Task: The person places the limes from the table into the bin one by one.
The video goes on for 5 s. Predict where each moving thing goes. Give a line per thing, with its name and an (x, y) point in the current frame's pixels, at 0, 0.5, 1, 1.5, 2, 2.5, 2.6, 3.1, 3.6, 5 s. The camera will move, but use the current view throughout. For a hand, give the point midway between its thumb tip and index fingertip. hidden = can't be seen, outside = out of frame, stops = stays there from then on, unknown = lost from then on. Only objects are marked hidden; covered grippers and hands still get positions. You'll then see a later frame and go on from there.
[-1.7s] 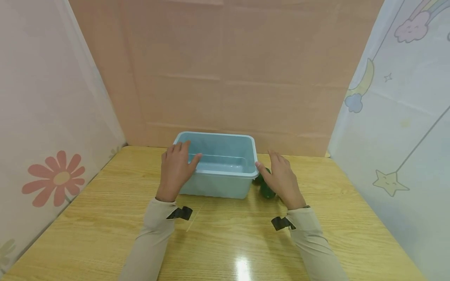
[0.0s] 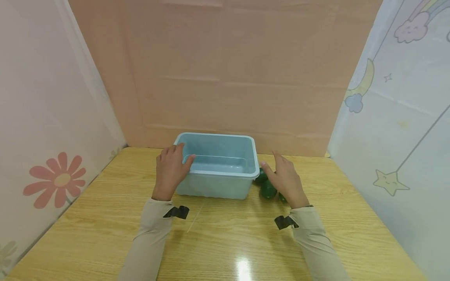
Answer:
right hand: (273, 157) (273, 157) (276, 159) (277, 162) (278, 165) (278, 167) (278, 169) (280, 174) (285, 179) (289, 188)

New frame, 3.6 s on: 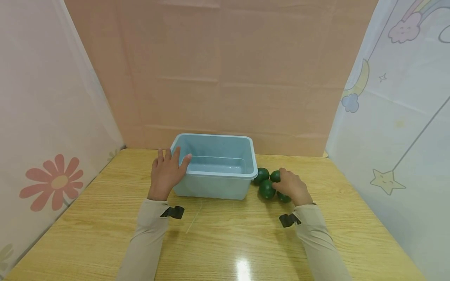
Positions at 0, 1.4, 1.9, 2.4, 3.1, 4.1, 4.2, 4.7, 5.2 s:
right hand: (282, 179) (287, 188) (284, 195) (285, 196) (285, 195) (286, 193) stops

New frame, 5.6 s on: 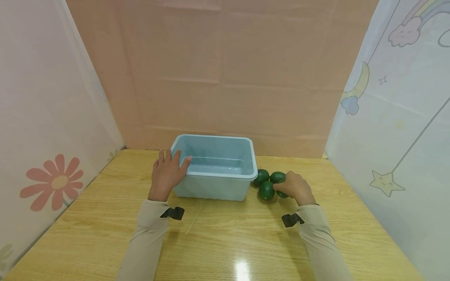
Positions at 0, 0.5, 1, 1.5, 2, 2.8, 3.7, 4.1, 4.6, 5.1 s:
dark green lime: (283, 193) (282, 190) (281, 188) (280, 183) (280, 179) (279, 174) (278, 172) stops
right hand: (285, 190) (285, 187) (284, 185) (282, 182) (281, 178) (281, 172) (278, 169) stops

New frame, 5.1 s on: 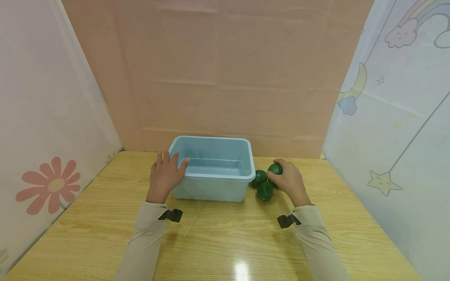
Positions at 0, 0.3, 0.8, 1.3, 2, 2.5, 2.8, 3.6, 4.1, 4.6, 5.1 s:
dark green lime: (275, 170) (275, 169) (275, 169) (274, 168) (273, 166) (272, 166) (273, 165) (272, 163) (271, 162) (271, 160) (268, 160)
right hand: (276, 167) (275, 166) (276, 164) (275, 164) (276, 161) (275, 161) (275, 160) (275, 158) (274, 157) (273, 156) (271, 155)

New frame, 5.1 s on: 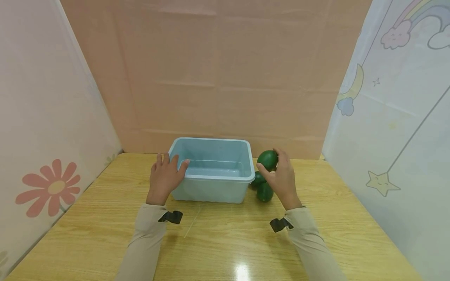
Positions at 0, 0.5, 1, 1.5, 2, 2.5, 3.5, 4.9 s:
dark green lime: (267, 161) (264, 161) (261, 160) (258, 158) (254, 160) (236, 163) (199, 170) (199, 170)
right hand: (270, 157) (266, 157) (263, 157) (260, 157) (255, 158) (248, 163) (248, 163) (253, 163)

